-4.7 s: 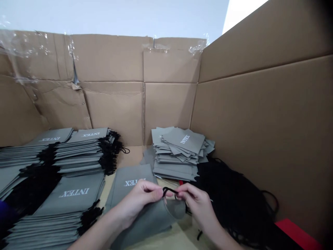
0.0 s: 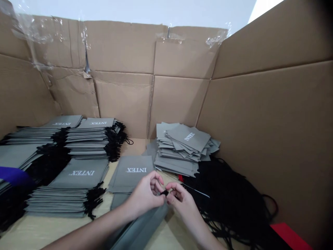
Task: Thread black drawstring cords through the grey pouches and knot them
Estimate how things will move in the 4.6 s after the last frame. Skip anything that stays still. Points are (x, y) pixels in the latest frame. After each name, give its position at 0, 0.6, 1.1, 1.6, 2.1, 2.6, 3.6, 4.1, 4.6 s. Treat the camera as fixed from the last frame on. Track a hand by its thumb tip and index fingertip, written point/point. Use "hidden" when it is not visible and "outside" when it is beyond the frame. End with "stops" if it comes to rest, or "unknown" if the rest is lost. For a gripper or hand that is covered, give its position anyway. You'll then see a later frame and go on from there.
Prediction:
grey INTEX pouch: (143, 228) (139, 235) (142, 236) (138, 223) (140, 226) (137, 228) (137, 232) (138, 230) (138, 227)
black drawstring cord: (165, 192) (163, 193) (166, 191) (159, 183) (162, 190) (165, 198) (166, 199) (166, 196) (166, 191)
left hand: (166, 199)/(162, 185) (162, 195)/(164, 186) (165, 194)/(166, 187) (159, 183)/(161, 182) (165, 190)/(162, 191) (168, 202)/(162, 200) (166, 200)/(164, 202) (166, 197)/(165, 197) (166, 193)/(163, 195)
right hand: (164, 193)/(166, 191) (165, 193)/(165, 196) (170, 189)/(168, 194) (167, 189)/(160, 185) (170, 189)/(165, 185) (168, 197)/(164, 195) (171, 203)/(169, 200) (168, 192)/(169, 193) (168, 188)/(169, 194)

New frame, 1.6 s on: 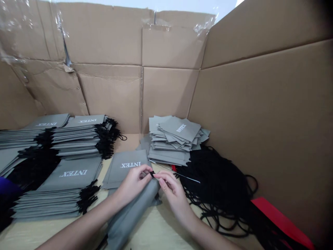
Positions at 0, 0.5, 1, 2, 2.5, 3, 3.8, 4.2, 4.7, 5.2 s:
grey INTEX pouch: (133, 214) (134, 217) (132, 218) (133, 222) (134, 220) (133, 217) (131, 219) (131, 221) (136, 221) (134, 220)
black drawstring cord: (152, 174) (155, 181) (158, 188) (160, 189) (159, 186) (159, 182) (160, 184) (159, 187) (162, 183) (161, 185)
left hand: (152, 174)/(154, 173) (158, 180)/(155, 182) (160, 191)/(155, 190) (159, 190)/(158, 192) (159, 187)/(158, 187) (159, 183)/(156, 186) (159, 188)/(159, 186) (159, 189)/(158, 192) (158, 186)/(166, 186) (160, 187)/(160, 196)
right hand: (160, 179)/(153, 176) (163, 179)/(158, 176) (161, 187)/(157, 185) (164, 191)/(162, 189) (161, 182)/(162, 183) (161, 178)/(162, 183) (163, 179)/(163, 189) (161, 181)/(164, 192) (165, 174)/(169, 183) (158, 190)/(155, 180)

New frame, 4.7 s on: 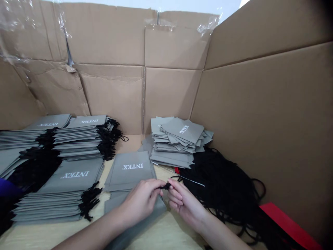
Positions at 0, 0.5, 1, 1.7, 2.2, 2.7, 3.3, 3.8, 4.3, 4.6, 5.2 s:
grey INTEX pouch: (139, 226) (137, 226) (137, 223) (140, 221) (143, 222) (142, 222) (138, 220) (144, 232) (143, 225) (144, 221) (135, 220)
black drawstring cord: (166, 186) (165, 189) (167, 189) (166, 185) (169, 191) (169, 190) (164, 192) (171, 207) (167, 192) (164, 190) (169, 190)
left hand: (161, 190)/(169, 190) (164, 191)/(164, 200) (164, 188)/(160, 202) (165, 186)/(162, 197) (165, 193)/(162, 204) (164, 191)/(161, 204) (162, 190)/(160, 202) (165, 204)/(163, 222) (164, 193)/(165, 202) (163, 191)/(162, 199) (162, 193)/(157, 205)
right hand: (169, 178)/(173, 187) (162, 194)/(159, 183) (164, 192)/(161, 188) (168, 185)/(172, 194) (171, 185)/(181, 203) (173, 182)/(184, 199) (162, 195)/(163, 192) (171, 208)/(180, 204) (178, 177)/(169, 183) (167, 186)/(171, 198) (172, 180)/(180, 188)

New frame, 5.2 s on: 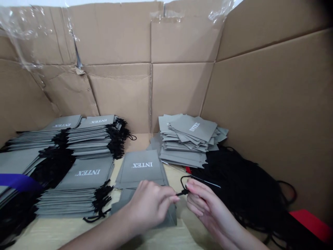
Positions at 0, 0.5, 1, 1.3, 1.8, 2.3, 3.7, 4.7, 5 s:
grey INTEX pouch: (148, 222) (149, 212) (149, 218) (144, 233) (89, 223) (100, 208) (136, 232) (171, 221) (171, 220)
black drawstring cord: (183, 192) (176, 184) (181, 194) (168, 192) (116, 152) (106, 142) hidden hidden hidden
black drawstring cord: hidden hidden hidden hidden hidden (163, 203) (174, 181) (190, 169) (190, 169)
left hand: (175, 195)/(171, 208) (170, 186)/(171, 187) (176, 193)/(177, 197) (168, 189)/(164, 209) (116, 143)/(118, 156) (106, 135)/(106, 140) (165, 183)/(162, 192) (156, 179)/(151, 190) (156, 178)/(150, 191)
right hand: (187, 182)/(195, 191) (194, 173)/(193, 184) (189, 180)/(181, 196) (180, 186)/(172, 195) unknown

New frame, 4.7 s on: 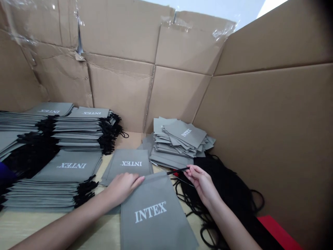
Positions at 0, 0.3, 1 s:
grey INTEX pouch: (153, 219) (154, 218) (137, 226)
black drawstring cord: (177, 171) (178, 171) (171, 185)
left hand: (144, 177)/(138, 188) (144, 177)/(137, 189) (166, 188)/(168, 174)
right hand: (188, 169)/(188, 166) (187, 170)/(188, 167) (179, 182)/(172, 183)

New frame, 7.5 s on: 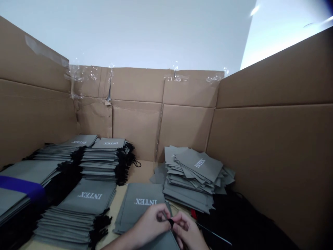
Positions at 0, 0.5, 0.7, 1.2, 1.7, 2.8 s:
grey INTEX pouch: (161, 243) outside outside outside outside outside
black drawstring cord: (171, 222) (171, 225) (172, 224) (173, 223) (173, 228) (175, 235)
left hand: (170, 226)/(170, 221) (171, 228)/(173, 229) (172, 226)/(173, 227) (172, 225)/(172, 227) (171, 229)/(173, 230) (172, 236)/(176, 240)
right hand: (172, 224)/(172, 224) (172, 221)/(175, 228) (173, 221)/(176, 228) (175, 222)/(177, 228) (179, 228)/(177, 230) (176, 224)/(177, 230)

